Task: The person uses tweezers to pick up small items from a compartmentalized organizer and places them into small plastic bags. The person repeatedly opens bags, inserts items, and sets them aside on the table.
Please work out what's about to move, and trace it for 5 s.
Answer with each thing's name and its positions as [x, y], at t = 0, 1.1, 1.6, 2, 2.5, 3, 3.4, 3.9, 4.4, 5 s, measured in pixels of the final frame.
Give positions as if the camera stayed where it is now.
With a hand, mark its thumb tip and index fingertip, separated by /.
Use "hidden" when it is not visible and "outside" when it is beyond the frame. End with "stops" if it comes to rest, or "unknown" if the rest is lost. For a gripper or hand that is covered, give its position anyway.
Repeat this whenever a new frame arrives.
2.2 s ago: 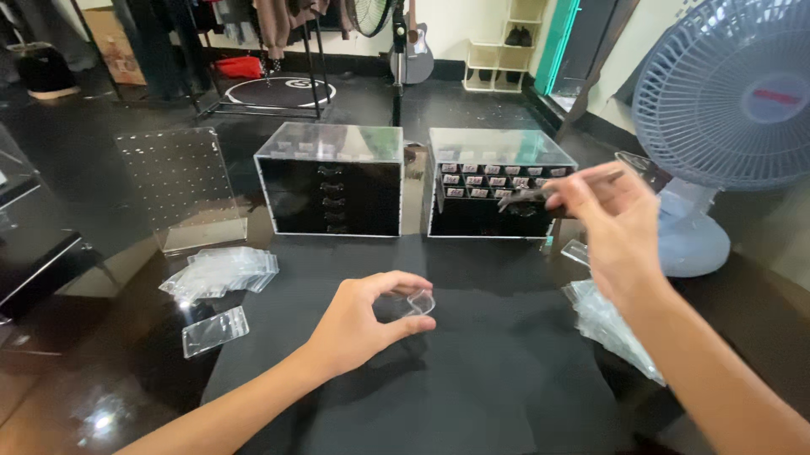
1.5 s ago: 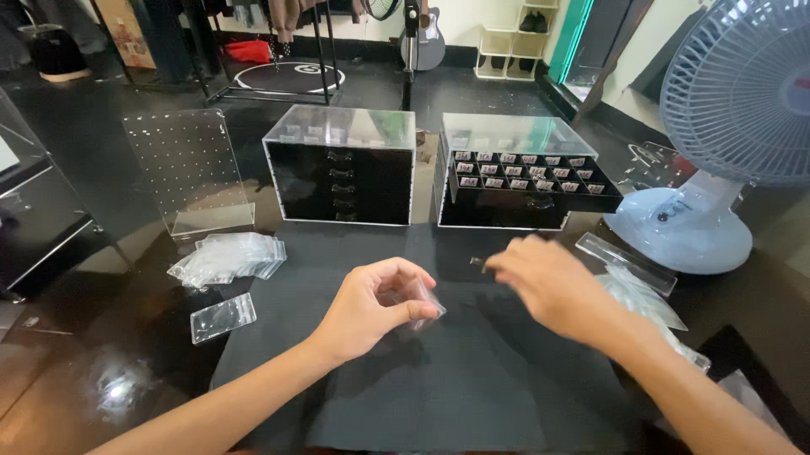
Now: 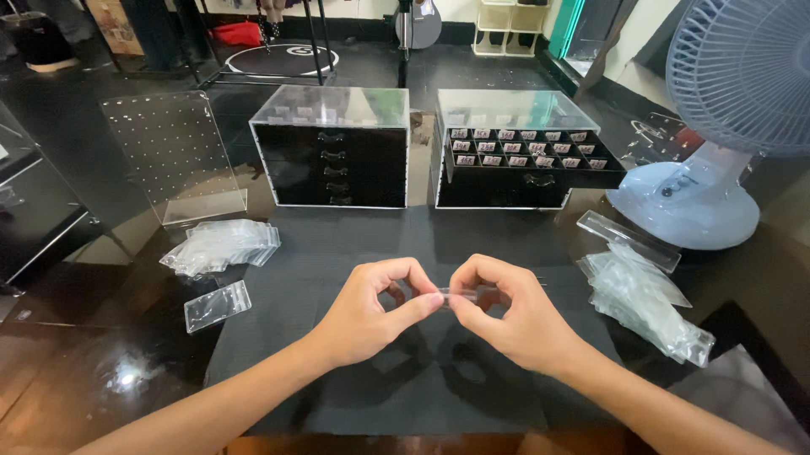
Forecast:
small clear zip bag: [445, 300] [307, 276] [217, 297] stops
small clear zip bag: hidden hidden hidden hidden [660, 275] [494, 315] [452, 294] [461, 280] [440, 321] [460, 312]
left hand: [436, 300]/[437, 305] [319, 252]/[325, 270] [227, 286]/[246, 283] [311, 265]/[317, 275] [352, 285]/[354, 293] [443, 308]/[448, 265] [439, 292]/[446, 266] [453, 265]/[469, 262] [445, 297]/[450, 301] [467, 307]/[449, 309]
right hand: [453, 300]/[451, 303] [621, 245]/[640, 266] [646, 268]/[630, 264] [646, 277]/[643, 276] [652, 273]/[656, 279] [477, 298]/[468, 251] [477, 274]/[470, 245] [486, 259]/[464, 277] [462, 305]/[459, 279] [463, 299]/[459, 279]

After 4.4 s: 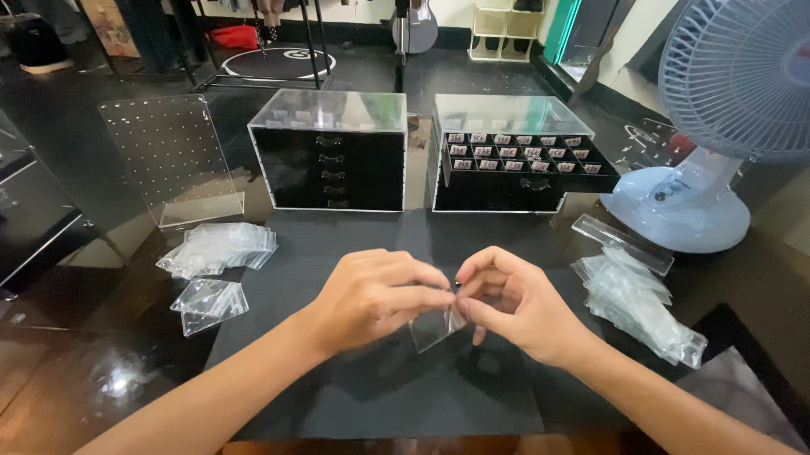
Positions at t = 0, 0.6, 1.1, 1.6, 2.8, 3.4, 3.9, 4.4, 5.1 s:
metal tweezers: hidden hidden hidden [493, 282] [481, 268] [457, 292] [509, 243] [605, 147] [589, 156]
small clear zip bag: [437, 322] [457, 314] [441, 305] [419, 280] [425, 286] [429, 291] [422, 280] [429, 291] [431, 295]
left hand: [442, 298]/[446, 303] [463, 308]/[446, 310] [457, 321]/[460, 271] [438, 301]/[437, 255] [449, 314]/[441, 262] [449, 314]/[446, 265] [451, 306]/[445, 256] [455, 315]/[453, 269] [458, 317]/[457, 273]
right hand: [458, 307]/[456, 281] [459, 301]/[455, 281] [459, 298]/[454, 300] [493, 286]/[492, 285] [489, 267]/[489, 259] [466, 298]/[457, 281] [516, 247]/[517, 241] [604, 145]/[608, 150] [583, 155]/[588, 160]

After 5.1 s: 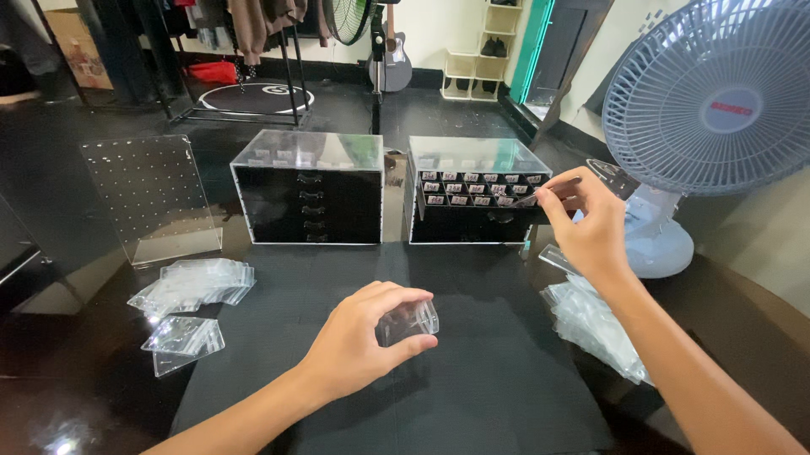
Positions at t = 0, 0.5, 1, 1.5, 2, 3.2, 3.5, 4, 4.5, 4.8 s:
metal tweezers: [544, 192] [556, 185] [467, 273] [462, 288] hidden [479, 300] stops
small clear zip bag: [408, 322] [406, 319] [405, 310] [401, 315] [428, 315] [427, 317] [417, 322] [182, 342] [165, 361] [165, 361]
left hand: [433, 343]/[432, 300] [431, 337]/[430, 295] [431, 331]/[425, 286] [412, 300]/[409, 291] [420, 318]/[423, 308] [418, 315]/[424, 322] [418, 318]/[417, 324] [210, 327]/[216, 326] [270, 315]/[264, 319] [339, 337]/[323, 339]
right hand: [541, 191]/[545, 195] [557, 179]/[561, 186] [471, 268]/[472, 271] [461, 297]/[454, 291] [441, 309]/[435, 309] [436, 315]/[434, 318] [430, 318]/[431, 323] [592, 234]/[639, 267] [599, 291]/[586, 287] [595, 291]/[590, 290]

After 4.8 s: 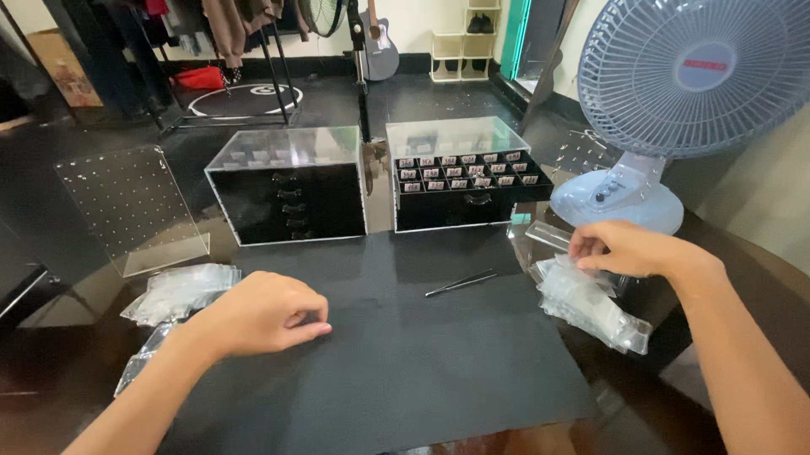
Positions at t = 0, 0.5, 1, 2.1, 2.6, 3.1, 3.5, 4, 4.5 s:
small clear zip bag: hidden [587, 269] [580, 264] [416, 309] [410, 344] [421, 333] [403, 319] [395, 307] [387, 295]
left hand: [325, 331]/[309, 334] [333, 333]/[319, 337] [333, 331]/[319, 337] [413, 292]/[420, 288] [416, 312]/[410, 308] [420, 320]/[407, 316] [423, 330]/[401, 310] [416, 316]/[408, 285] [407, 307]/[400, 274]
right hand: [580, 264]/[576, 263] [584, 254]/[589, 261] [600, 261]/[573, 256] [439, 283]/[427, 279] [420, 310]/[415, 299] [422, 319]/[408, 313] [420, 312]/[411, 308] [451, 267]/[443, 272] [458, 285]/[459, 279]

